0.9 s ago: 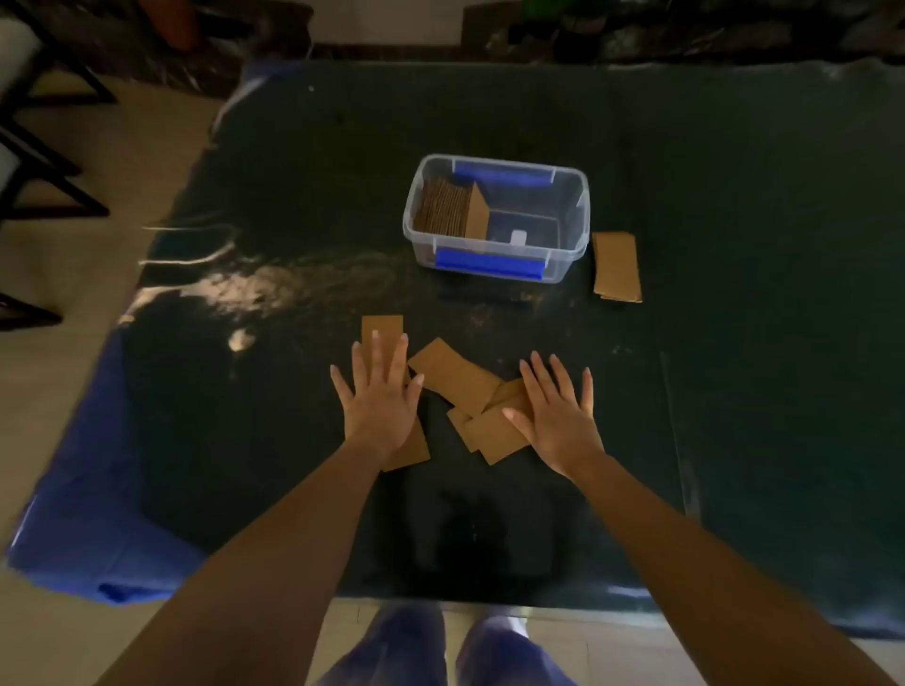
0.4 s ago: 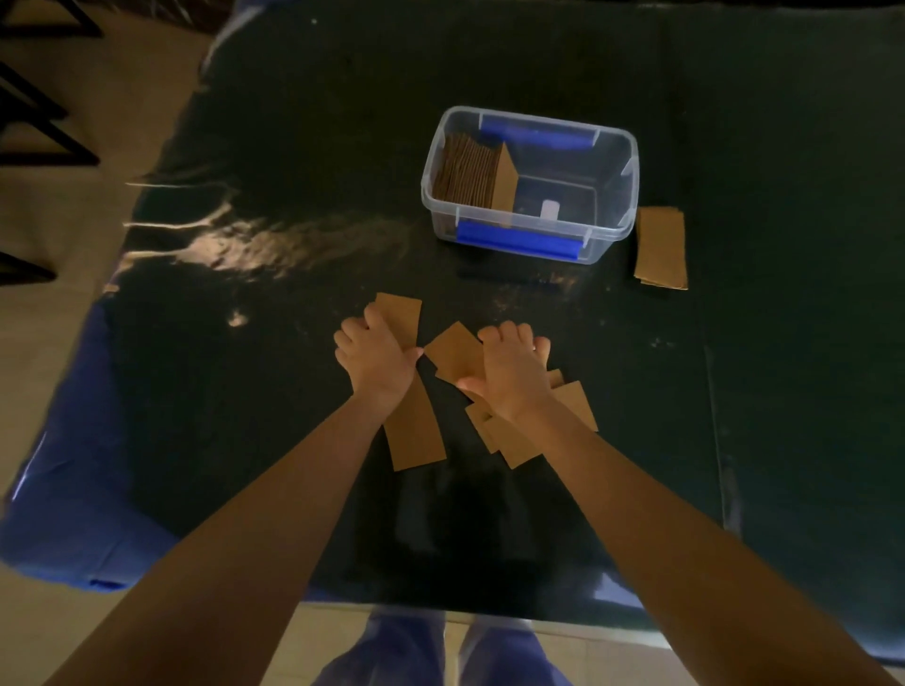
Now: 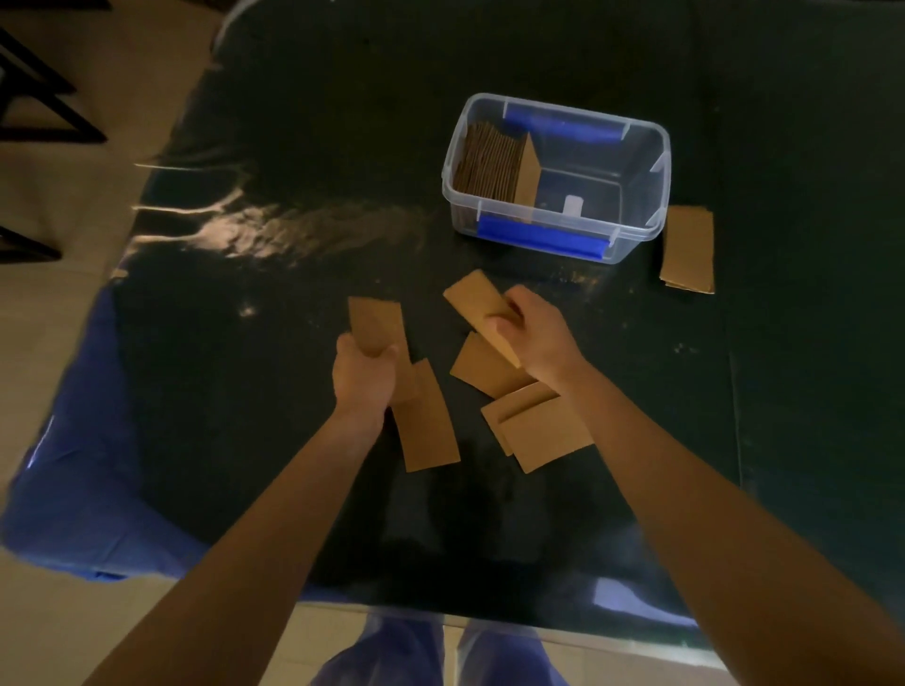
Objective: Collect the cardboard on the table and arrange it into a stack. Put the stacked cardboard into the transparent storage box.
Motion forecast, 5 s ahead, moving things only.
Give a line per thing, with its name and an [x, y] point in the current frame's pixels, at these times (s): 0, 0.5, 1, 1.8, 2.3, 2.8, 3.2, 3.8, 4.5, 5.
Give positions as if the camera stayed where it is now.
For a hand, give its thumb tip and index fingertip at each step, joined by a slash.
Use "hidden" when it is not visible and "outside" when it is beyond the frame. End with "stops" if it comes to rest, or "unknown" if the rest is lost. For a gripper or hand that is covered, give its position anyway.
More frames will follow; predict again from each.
brown cardboard piece: [382, 347] [440, 376] [496, 369] hidden hidden hidden hidden hidden hidden hidden
brown cardboard piece: [488, 314] [552, 426] [549, 420] [654, 324] [708, 233] [723, 255] hidden hidden hidden hidden
brown cardboard piece: [491, 369] [491, 369] [516, 365] hidden hidden hidden hidden hidden hidden hidden
brown cardboard piece: [549, 431] [562, 449] [561, 441] hidden hidden hidden hidden hidden hidden hidden
stack of cardboard pieces: [689, 249] [689, 249] [689, 249] [689, 249] [689, 249] [704, 267] [621, 307] [548, 319] [532, 327] [531, 330]
left hand: [400, 358]/[371, 347] [443, 380]/[415, 329] [506, 384]/[527, 341] [649, 299]/[638, 285] [706, 227]/[666, 197] [722, 253]/[690, 210] [602, 327]/[652, 227] [529, 365]/[559, 266] [502, 362]/[507, 309] [506, 358]/[494, 294]
right hand: [487, 317]/[495, 310] [555, 445]/[544, 393] [558, 432]/[548, 384] [641, 318]/[686, 305] [713, 233]/[716, 243] [727, 252]/[719, 260] [649, 301]/[676, 249] [557, 344]/[596, 265] [566, 336]/[586, 274] [572, 336]/[569, 289]

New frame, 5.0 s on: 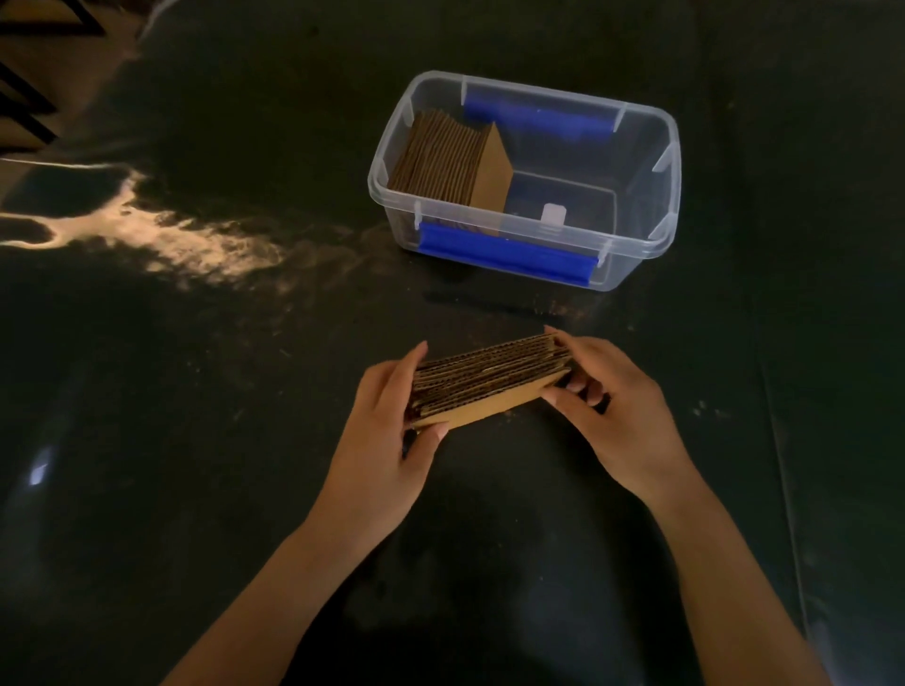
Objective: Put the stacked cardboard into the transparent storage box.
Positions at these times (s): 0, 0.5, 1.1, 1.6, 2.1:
stack of cardboard pieces: [488, 382] [490, 377] [516, 360] [617, 123] [610, 191]
left hand: [448, 424]/[428, 332] [441, 419]/[427, 338] [473, 408]/[460, 350] [621, 167]/[599, 103] [645, 230]/[603, 205]
right hand: [544, 393]/[540, 326] [547, 391]/[538, 340] [576, 378]/[571, 309] [633, 124]/[624, 100] [627, 168]/[601, 163]

